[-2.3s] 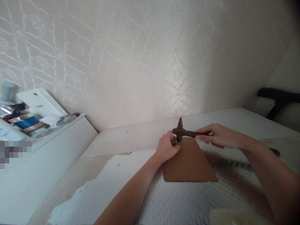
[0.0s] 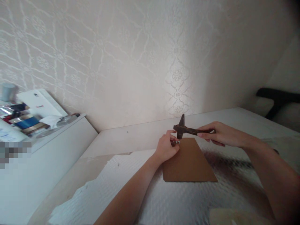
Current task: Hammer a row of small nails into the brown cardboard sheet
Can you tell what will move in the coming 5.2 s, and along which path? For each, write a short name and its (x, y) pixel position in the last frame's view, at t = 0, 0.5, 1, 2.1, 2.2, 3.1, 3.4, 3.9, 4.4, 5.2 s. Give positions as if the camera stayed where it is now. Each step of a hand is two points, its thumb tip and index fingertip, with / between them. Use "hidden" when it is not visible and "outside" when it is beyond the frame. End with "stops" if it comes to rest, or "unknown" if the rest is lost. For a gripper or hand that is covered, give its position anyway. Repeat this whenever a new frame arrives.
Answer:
dark long-handled hammer: (197, 131) (197, 132) (196, 131) (196, 134) (196, 132) (199, 123) (204, 125) (207, 130) (203, 130) (207, 133)
left hand: (176, 146)/(177, 135) (176, 146)/(177, 136) (176, 146)/(177, 135) (177, 146)/(177, 137) (177, 146)/(177, 136) (174, 142)/(172, 131) (156, 133)/(157, 128) (145, 132)/(146, 129) (117, 133)/(118, 133) (127, 132)/(127, 131)
right hand: (196, 136)/(195, 140) (196, 138)/(195, 142) (197, 137)/(195, 141) (196, 138)/(196, 142) (196, 137)/(196, 141) (199, 127)/(197, 124) (204, 127)/(205, 123) (202, 131)/(202, 127) (204, 132)/(202, 127) (202, 125)/(204, 121)

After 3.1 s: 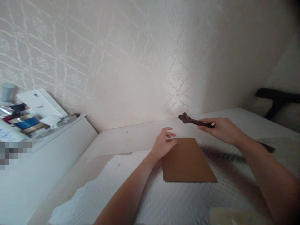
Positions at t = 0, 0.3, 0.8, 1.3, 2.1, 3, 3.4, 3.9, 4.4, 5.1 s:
dark long-handled hammer: (199, 123) (204, 124) (207, 130) (203, 130) (207, 133) stops
small silver nail: (127, 132) (127, 132) (127, 132) (127, 132) (127, 131) (182, 138) (182, 141) stops
left hand: (174, 142)/(172, 131) (156, 133)/(157, 128) (145, 132)/(147, 129) (117, 133)/(118, 133) (127, 132)/(127, 131) (178, 140)/(179, 132) (174, 141)/(176, 135) (172, 138)/(175, 135) (173, 136)/(176, 135) (171, 132)/(179, 132)
right hand: (199, 127)/(197, 124) (204, 127)/(205, 123) (203, 131)/(202, 127) (204, 132)/(202, 127) (202, 125)/(204, 121) (183, 137)/(181, 139) (186, 140)/(182, 142) (184, 141)/(181, 143) (186, 142)/(181, 142) (201, 132)/(201, 125)

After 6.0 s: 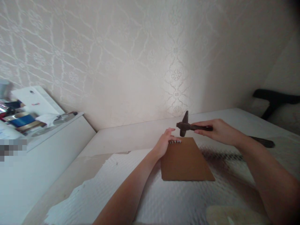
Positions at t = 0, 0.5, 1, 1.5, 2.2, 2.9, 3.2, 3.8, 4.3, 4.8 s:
dark long-handled hammer: (200, 128) (197, 130) (197, 131) (197, 132) (196, 132) (197, 133) (197, 131) (197, 130) (194, 132) (196, 131)
right hand: (195, 133)/(188, 128) (192, 136)/(184, 131) (192, 136)/(185, 131) (192, 136)/(185, 132) (192, 136)/(185, 133) (192, 136)/(185, 132) (192, 135)/(185, 131) (191, 135)/(184, 130) (190, 136)/(182, 132) (191, 135)/(184, 131)

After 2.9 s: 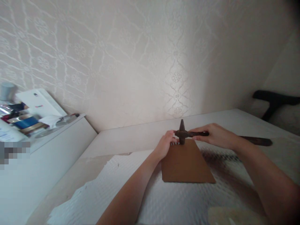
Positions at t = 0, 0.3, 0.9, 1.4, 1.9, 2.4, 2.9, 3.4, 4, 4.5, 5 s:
dark long-handled hammer: (197, 134) (198, 132) (197, 131) (195, 133) (197, 132) (198, 133) (207, 127) (208, 130) (203, 133) (217, 148) (217, 148)
left hand: (172, 130)/(178, 133) (172, 130)/(179, 134) (171, 130)/(178, 134) (171, 129)/(178, 135) (171, 130)/(176, 134) (170, 130)/(176, 132) (168, 130)/(174, 131) (163, 128)/(169, 131) (155, 129)/(156, 133) (154, 143)/(155, 146) (166, 158)/(168, 149)
right hand: (193, 137)/(186, 133) (193, 136)/(185, 132) (192, 136)/(185, 131) (190, 137)/(182, 133) (192, 136)/(185, 132) (193, 137)/(186, 133) (204, 129)/(203, 123) (207, 131)/(205, 126) (199, 133)/(198, 127) (195, 150)/(193, 140) (202, 153)/(200, 142)

